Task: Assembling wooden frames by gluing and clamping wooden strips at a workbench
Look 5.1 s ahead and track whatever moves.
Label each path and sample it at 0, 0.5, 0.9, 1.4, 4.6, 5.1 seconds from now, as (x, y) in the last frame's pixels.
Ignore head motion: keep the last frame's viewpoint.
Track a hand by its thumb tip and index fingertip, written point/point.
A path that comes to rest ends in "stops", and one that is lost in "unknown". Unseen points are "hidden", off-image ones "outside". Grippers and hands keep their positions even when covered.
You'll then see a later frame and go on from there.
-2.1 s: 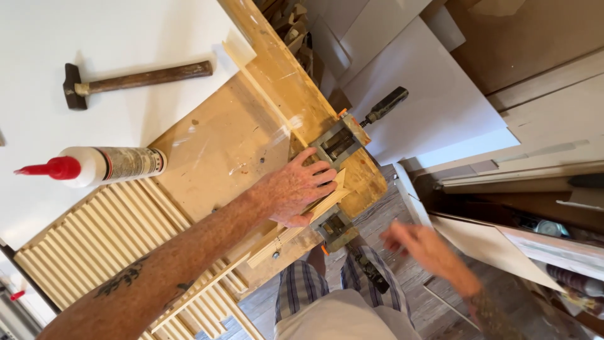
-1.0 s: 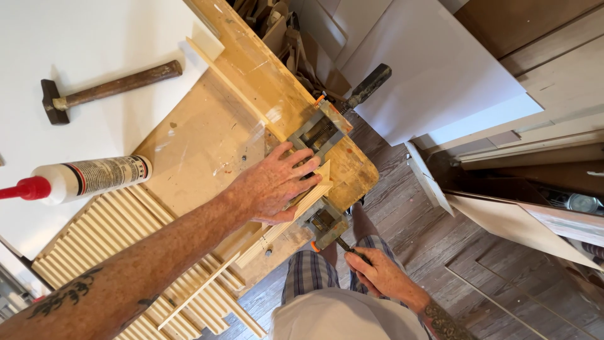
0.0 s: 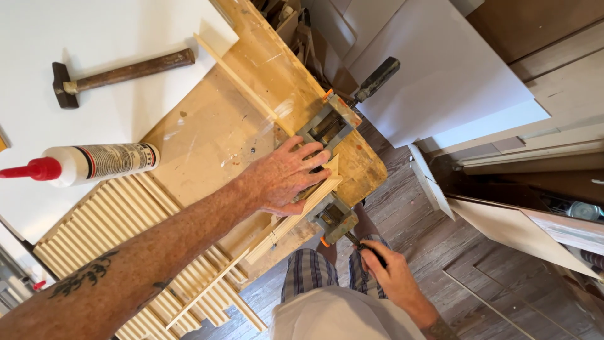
left hand: (304, 206)/(325, 171) (303, 207)/(324, 172) (301, 206)/(326, 172) (304, 192)/(325, 173) unknown
right hand: (365, 254)/(357, 248) (354, 261)/(367, 242) (368, 262)/(365, 248) (339, 209)/(327, 201) outside outside

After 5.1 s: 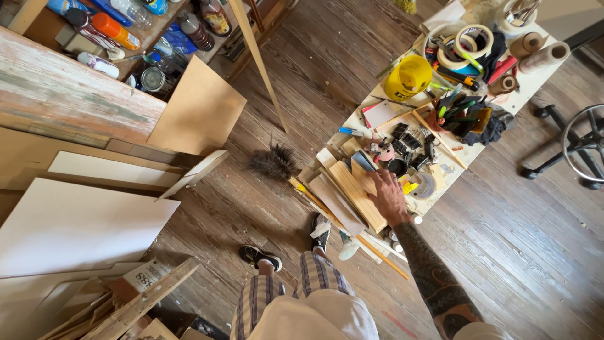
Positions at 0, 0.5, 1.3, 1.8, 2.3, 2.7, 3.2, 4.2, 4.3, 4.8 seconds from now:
short grained wooden block: (368, 183) (337, 183) outside outside outside outside outside outside outside hidden
right hand: (369, 196)/(368, 175) (338, 210)/(347, 184) outside outside outside outside outside outside outside outside

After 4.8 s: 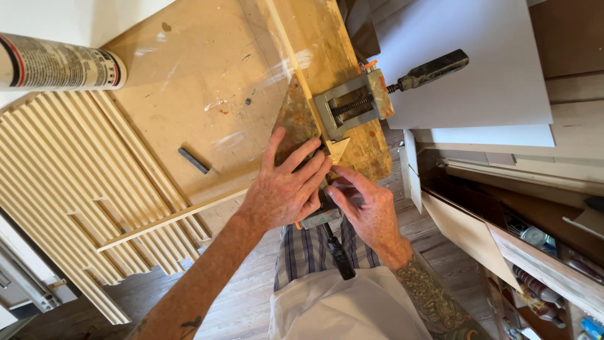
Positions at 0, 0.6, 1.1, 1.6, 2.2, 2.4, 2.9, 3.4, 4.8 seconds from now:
right hand: (325, 190)/(331, 168) (337, 160)/(338, 149) (332, 156)/(335, 151) (343, 152)/(344, 148) (374, 215)/(361, 216) (327, 274)/(341, 249) (339, 250)/(317, 258) (328, 260)/(326, 249) (309, 254)/(319, 264)

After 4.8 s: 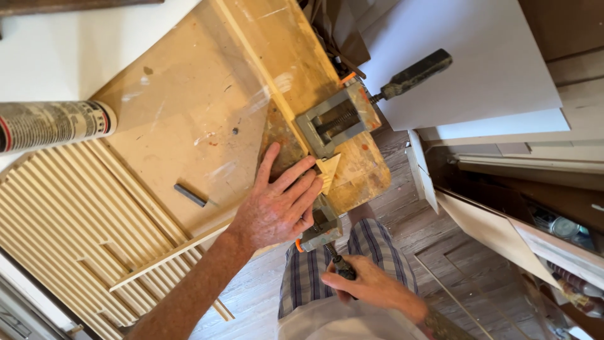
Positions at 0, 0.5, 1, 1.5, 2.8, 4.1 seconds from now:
short grained wooden block: (319, 184) (308, 188) (298, 192) (288, 196) stops
small dark metal fastener: (235, 130) (235, 130) (235, 130) hidden (251, 123) outside
left hand: (308, 200)/(320, 181) (313, 196)/(317, 175) (328, 175)/(323, 164) (258, 176)/(255, 169) (260, 130)/(253, 127) outside
right hand: (321, 275)/(333, 285) (334, 196)/(332, 163) (356, 208)/(363, 206) (382, 212)/(370, 228) (406, 184)/(394, 211) (447, 327)/(434, 300)

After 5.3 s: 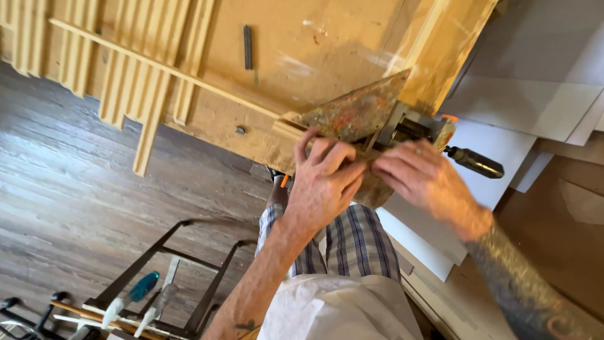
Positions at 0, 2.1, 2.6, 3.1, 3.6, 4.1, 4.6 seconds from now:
wooden-handled hammer: hidden outside outside (426, 237) (403, 228) (396, 220) (391, 220)
left hand: (362, 166)/(363, 167) (357, 163)/(360, 156) stops
right hand: (381, 174)/(376, 165) outside outside (416, 287)/(428, 257) (398, 279)/(407, 249) (395, 273)/(407, 239) (391, 271)/(402, 237)

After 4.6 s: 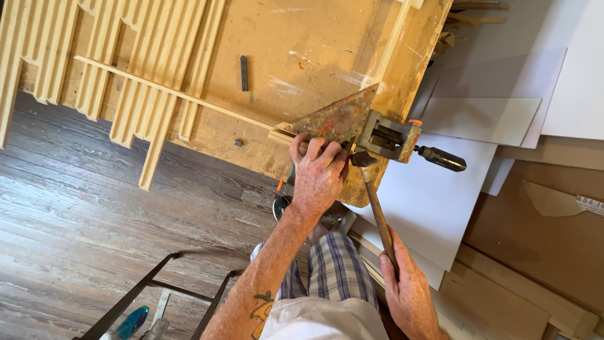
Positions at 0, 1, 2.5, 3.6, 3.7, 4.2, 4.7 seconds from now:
wooden-handled hammer: (377, 210) (413, 212) (419, 210) (411, 211) (384, 204) (412, 190) outside
left hand: (347, 156)/(343, 157) (338, 161)/(338, 161) (349, 164)/(353, 105) (350, 166)/(354, 106) (348, 167)/(355, 106) (347, 164)/(355, 104) (347, 172)/(358, 153)
right hand: (383, 259)/(390, 229) (412, 273)/(421, 244) (411, 269)/(410, 245) (401, 261)/(402, 238) (387, 251)/(391, 242) (411, 251)/(405, 233) (450, 50)/(466, 28)

